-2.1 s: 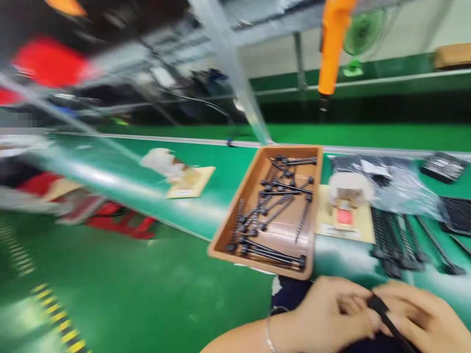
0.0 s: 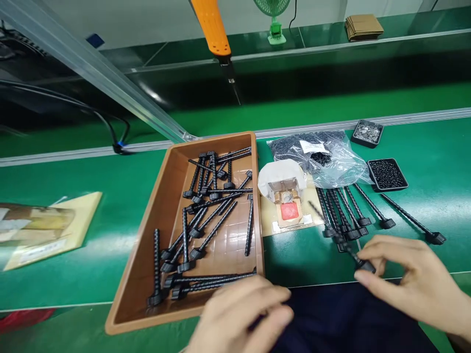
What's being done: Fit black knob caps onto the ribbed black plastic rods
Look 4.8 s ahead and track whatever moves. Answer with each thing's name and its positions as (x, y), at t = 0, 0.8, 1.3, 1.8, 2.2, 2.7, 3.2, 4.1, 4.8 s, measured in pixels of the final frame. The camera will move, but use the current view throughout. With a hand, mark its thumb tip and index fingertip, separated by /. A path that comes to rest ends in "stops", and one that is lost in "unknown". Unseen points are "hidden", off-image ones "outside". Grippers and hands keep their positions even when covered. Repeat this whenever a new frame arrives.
ribbed black rod with knob: (342, 238) (338, 221) (338, 221) (338, 221) hidden hidden hidden hidden hidden
ribbed black rod with knob: (213, 202) (202, 198) (195, 195) (299, 294) (331, 300) (348, 309) (361, 288) (358, 333) (352, 352)
left hand: (269, 290)/(274, 285) (221, 198)/(223, 200) (194, 204)/(198, 196) (300, 300)/(312, 301) (326, 305)/(327, 314) (341, 318)/(332, 335) (324, 306)/(333, 302) (332, 312)/(325, 287) (339, 345)/(334, 341)
right hand: (359, 272)/(360, 273) (347, 175)/(342, 179) (324, 164)/(322, 164) (324, 167)/(327, 173) (341, 294)/(344, 284) (348, 350)/(331, 312) (348, 313)/(345, 294) (341, 301)/(327, 305) outside/(343, 321)

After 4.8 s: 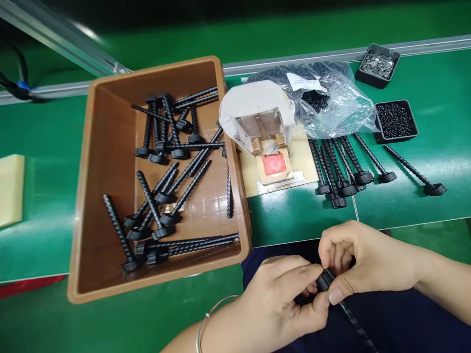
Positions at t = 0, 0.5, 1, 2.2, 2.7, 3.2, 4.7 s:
ribbed black rod with knob: (346, 310) (346, 309) (308, 235) (352, 167) hidden hidden hidden
ribbed black rod with knob: (188, 192) (188, 192) (188, 192) (189, 190) (168, 238) hidden (309, 242)
left hand: (328, 294)/(323, 290) (326, 292)/(327, 282) (323, 263)/(314, 290) (190, 187)/(186, 194) (121, 240)/(161, 249) unknown
right hand: (332, 324)/(334, 274) (333, 278)/(326, 281) (329, 291)/(317, 268) (359, 193)/(362, 191) (321, 111)/(320, 113) (317, 108)/(319, 106) (341, 219)/(344, 215)

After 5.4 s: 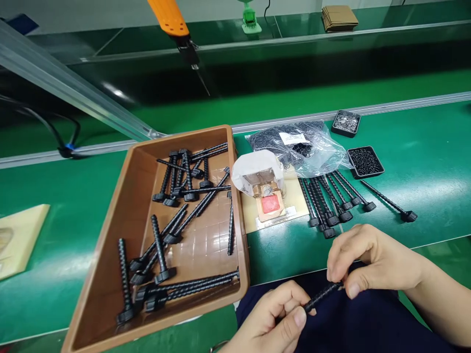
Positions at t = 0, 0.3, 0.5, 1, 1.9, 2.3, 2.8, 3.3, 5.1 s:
ribbed black rod with knob: (313, 303) (317, 309) (317, 311) (319, 306) (349, 271) (355, 283) (331, 311) (331, 326) (294, 257)
left hand: (306, 308)/(309, 319) (308, 316)/(308, 326) (310, 314)/(308, 328) (308, 315)/(307, 326) (310, 300)/(307, 282) (303, 291)/(307, 280) (310, 299)/(309, 280) (321, 316)/(321, 310) (306, 281)/(306, 305)
right hand: (341, 307)/(330, 285) (351, 324)/(337, 295) (355, 326)/(337, 302) (344, 324)/(328, 301) (334, 279)/(331, 283) (313, 284)/(306, 291) (332, 288)/(308, 300) outside/(321, 299) (306, 304)/(301, 279)

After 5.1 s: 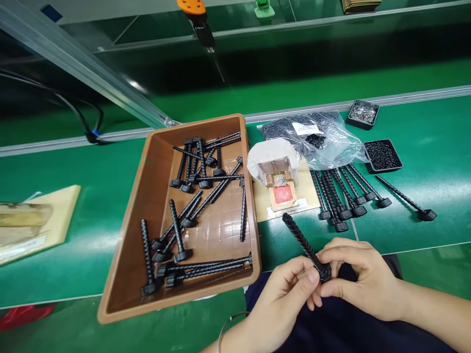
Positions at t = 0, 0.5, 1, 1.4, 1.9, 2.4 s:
ribbed black rod with knob: (306, 247) (354, 201) hidden hidden hidden hidden
right hand: (321, 292)/(314, 269) (362, 222)/(363, 220) (334, 220)/(334, 221) (333, 159)/(327, 162) (317, 146)/(314, 147) (328, 146)/(322, 141)

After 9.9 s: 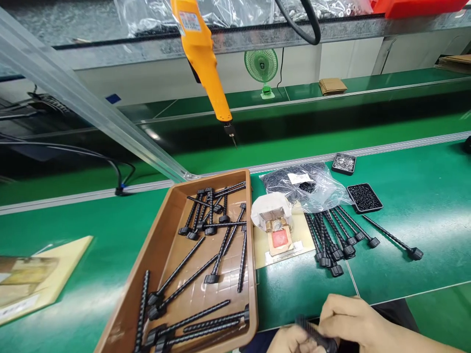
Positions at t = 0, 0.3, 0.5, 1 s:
ribbed black rod with knob: (316, 335) (333, 257) (340, 240) hidden
right hand: outside (336, 280)/(340, 288) (340, 262)/(354, 275) (322, 200)/(319, 203)

